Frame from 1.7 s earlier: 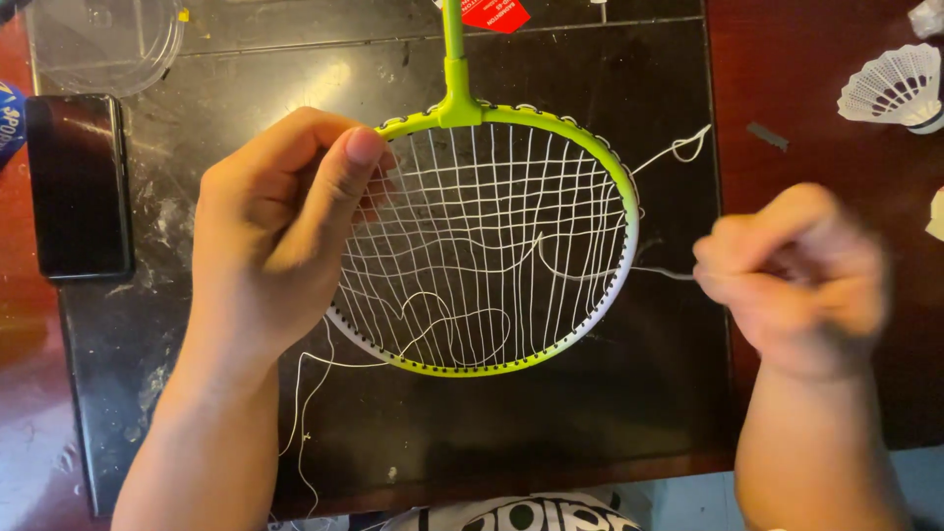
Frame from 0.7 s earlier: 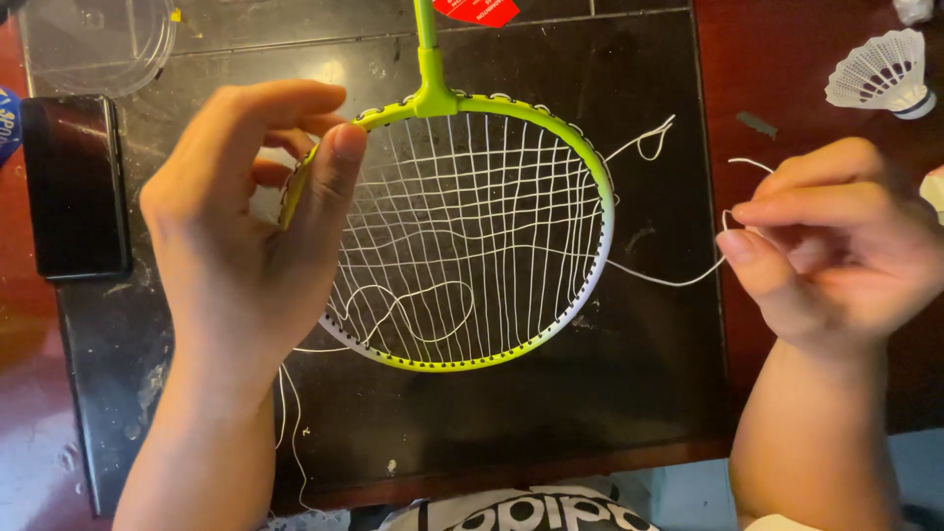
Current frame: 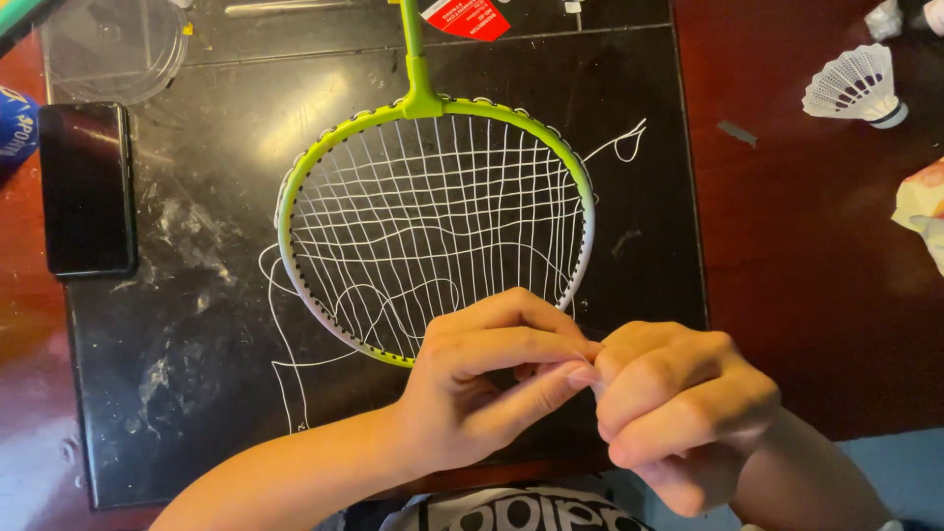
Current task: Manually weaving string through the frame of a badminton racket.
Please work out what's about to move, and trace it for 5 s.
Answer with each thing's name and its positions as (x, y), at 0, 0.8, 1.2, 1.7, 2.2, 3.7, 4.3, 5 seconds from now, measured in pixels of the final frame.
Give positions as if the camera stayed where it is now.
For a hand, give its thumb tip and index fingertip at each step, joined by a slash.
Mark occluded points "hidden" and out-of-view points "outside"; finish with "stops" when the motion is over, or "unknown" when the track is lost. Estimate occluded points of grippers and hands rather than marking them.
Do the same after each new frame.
loose white racket string: (593, 369) (526, 360) (510, 275) (541, 287) (538, 277) (544, 269) (549, 264) (552, 265)
left hand: (583, 381)/(593, 361) (481, 352)/(484, 332) (479, 307)/(485, 244) (509, 314)/(549, 267) (524, 290)/(535, 255) (533, 292)/(528, 256) (536, 280)/(528, 252) (539, 297)/(541, 260)
right hand: (636, 450)/(635, 457) (635, 415)/(631, 411) (624, 350)/(636, 349) (565, 269)/(584, 206) (563, 282)/(578, 216) (554, 290)/(572, 223) (562, 285)/(572, 221) (569, 279)/(593, 204)

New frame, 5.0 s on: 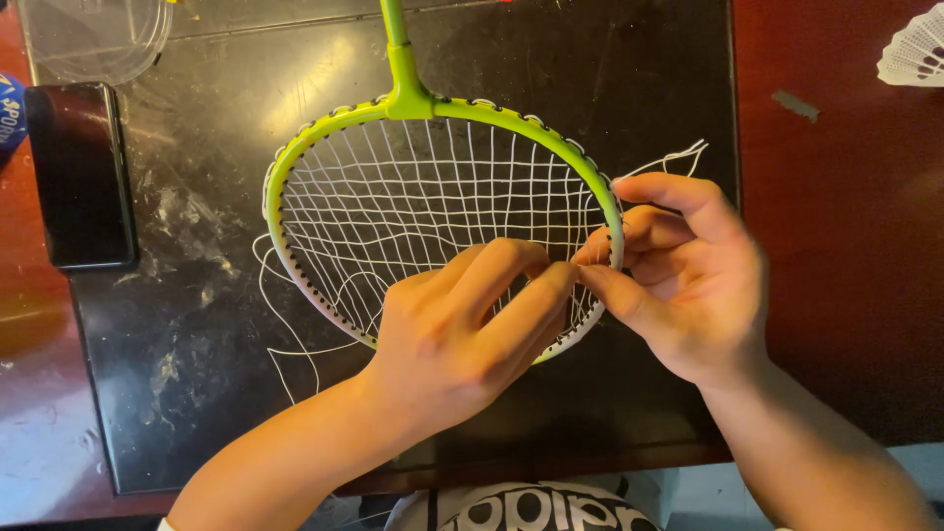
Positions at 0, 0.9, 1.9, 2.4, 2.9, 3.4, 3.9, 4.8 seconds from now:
left hand: (558, 304)/(562, 265) (541, 293)/(559, 283) (554, 307)/(571, 256) (555, 299)/(554, 268) (567, 289)/(565, 260) (569, 292)/(566, 257) (573, 293)/(578, 249) (554, 298)/(568, 249)
right hand: (594, 278)/(626, 194) (601, 283)/(625, 192) (593, 274)/(611, 208) (590, 276)/(606, 214) (597, 278)/(604, 238) (606, 277)/(615, 211) (610, 281)/(614, 212) (616, 289)/(613, 236)

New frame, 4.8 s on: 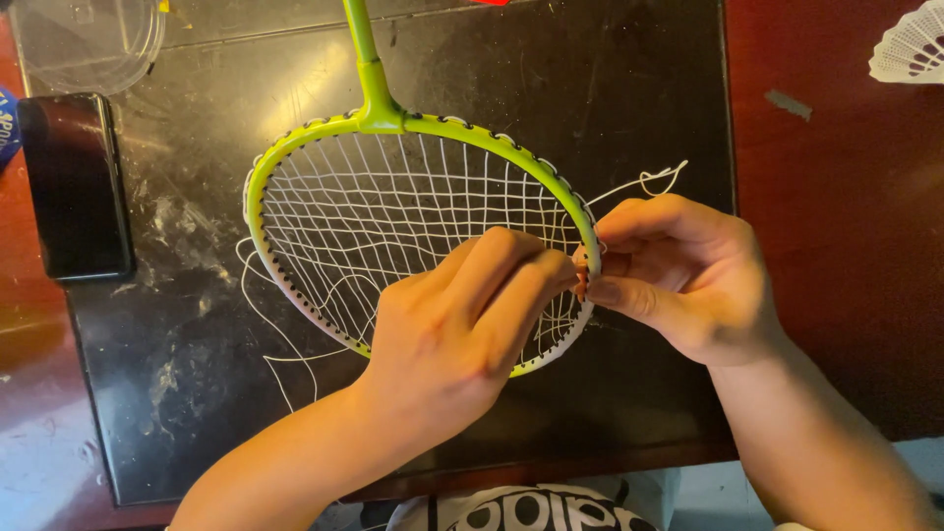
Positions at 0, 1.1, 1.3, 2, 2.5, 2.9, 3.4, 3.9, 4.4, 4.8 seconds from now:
left hand: (544, 301)/(557, 253) (560, 293)/(561, 258) (561, 297)/(561, 257) (560, 301)/(554, 259) (557, 298)/(553, 259) (553, 309)/(558, 260) (546, 317)/(562, 266) (549, 318)/(564, 265) (545, 322)/(568, 265) (556, 317)/(559, 269)
right hand: (609, 290)/(605, 237) (608, 293)/(606, 241) (607, 294)/(604, 246) (608, 293)/(604, 244) (612, 300)/(606, 254) (611, 302)/(611, 271) (611, 309)/(613, 283) (607, 313)/(604, 280) stops

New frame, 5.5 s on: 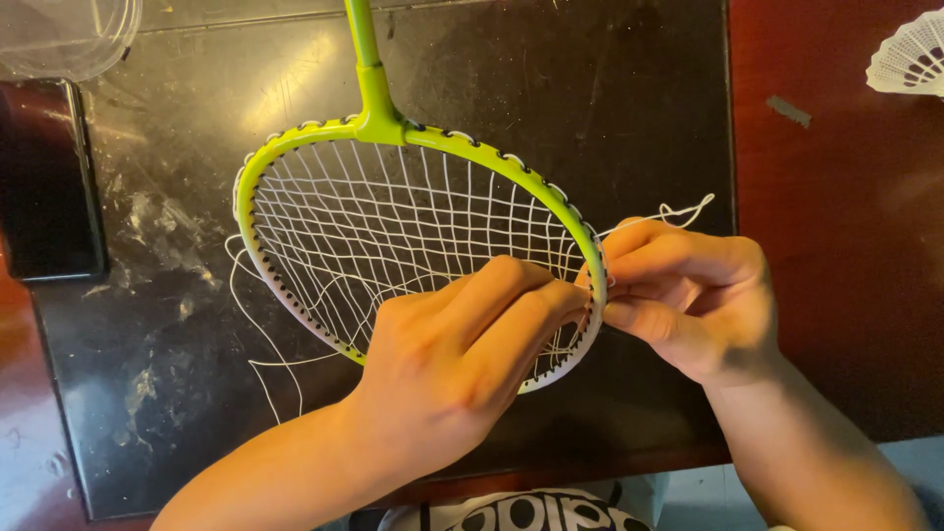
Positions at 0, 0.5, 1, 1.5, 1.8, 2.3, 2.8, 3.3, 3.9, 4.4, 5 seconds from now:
green and white badminton racket: (420, 249) (411, 248) (411, 250) (406, 250) (410, 279) (416, 272) (393, 274) (403, 276) (401, 287) (403, 278) (412, 270)
loose white racket string: (592, 298) (585, 294) (590, 303) (592, 289) (620, 259) (604, 253) (730, 230) (744, 148) (618, 251) (773, 218) (711, 193)
left hand: (566, 332)/(573, 283) (565, 324)/(568, 289) (553, 320)/(554, 307) (527, 297)/(515, 271) (295, 157)/(314, 158) (287, 139)/(300, 157) (270, 133)/(290, 167) (273, 150)/(303, 177) (280, 170)/(302, 177) (280, 167)/(298, 171) (284, 159)/(292, 160)
right hand: (618, 318)/(610, 289) (604, 319)/(604, 274) (609, 321)/(611, 282) (605, 301)/(608, 285) (661, 221)/(650, 214) (647, 254)/(648, 216) (862, 126)/(872, 120) (801, 126)/(801, 114) (631, 229)/(641, 217) (867, 172)/(873, 148) (745, 190)/(749, 180)

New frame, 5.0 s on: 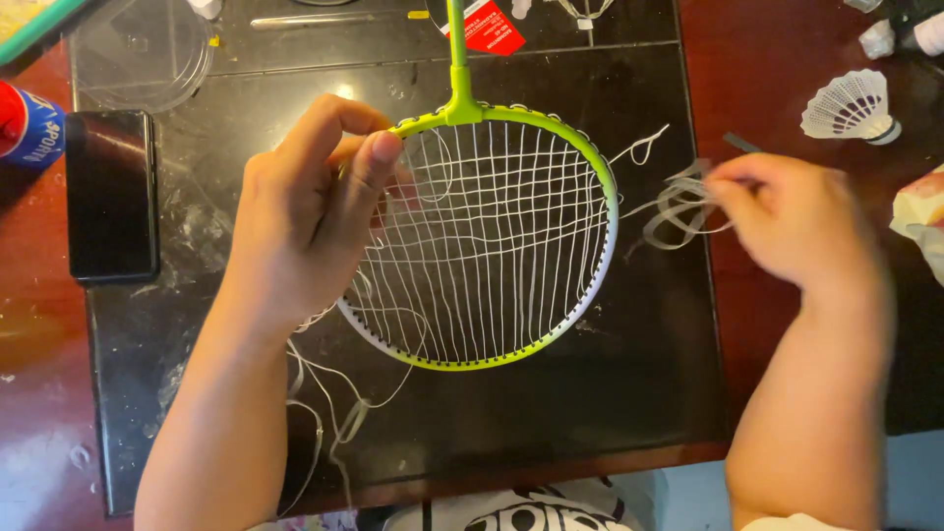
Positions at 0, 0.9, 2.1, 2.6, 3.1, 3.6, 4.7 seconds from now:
loose white racket string: (681, 207) (673, 207) (760, 202) (645, 251) (708, 231) (649, 211) (694, 175)
left hand: (391, 141)/(386, 149) (374, 200)/(375, 211) (356, 243)/(355, 240) (351, 242)/(353, 234) (356, 244)/(355, 239) (352, 246)/(357, 239) (368, 245)/(352, 246)
right hand: (708, 202)/(709, 195) (706, 186)/(703, 184) (815, 158)/(825, 153) (661, 215)/(662, 203) (801, 170)/(809, 148) (690, 189)/(692, 180) (760, 145)/(766, 142)

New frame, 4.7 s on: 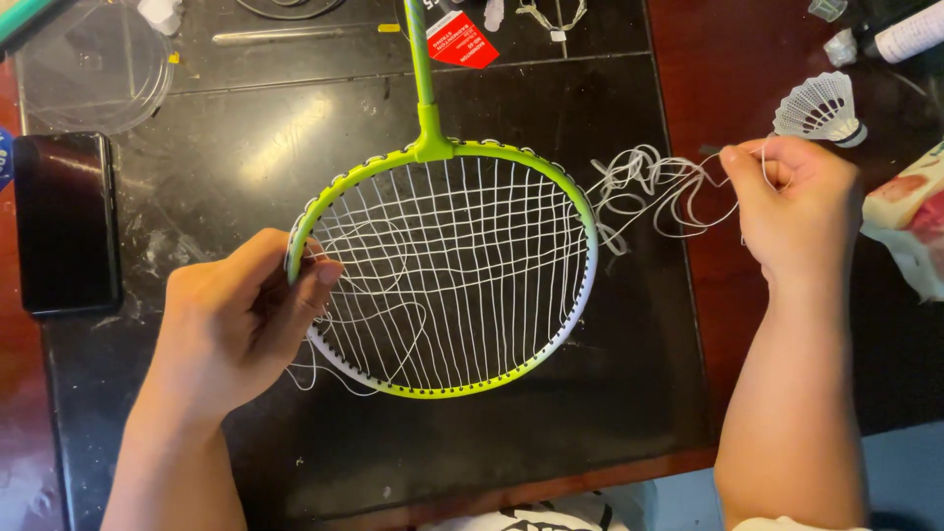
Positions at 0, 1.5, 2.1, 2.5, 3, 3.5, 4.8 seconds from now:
loose white racket string: (656, 189) (628, 178) (706, 177) (618, 196) (706, 191) (596, 189) (603, 212)
left hand: (326, 274)/(309, 276) (313, 244)/(299, 246) (307, 246)/(296, 255) (313, 246)/(293, 261) (295, 252)/(287, 262) (299, 251)/(293, 264) (300, 260)/(297, 267)
right hand: (717, 160)/(723, 157) (648, 229)/(656, 216) (756, 162)/(760, 165) (600, 240)/(605, 225) (770, 185)/(770, 181) (601, 232)/(606, 216) (612, 256)/(617, 234)

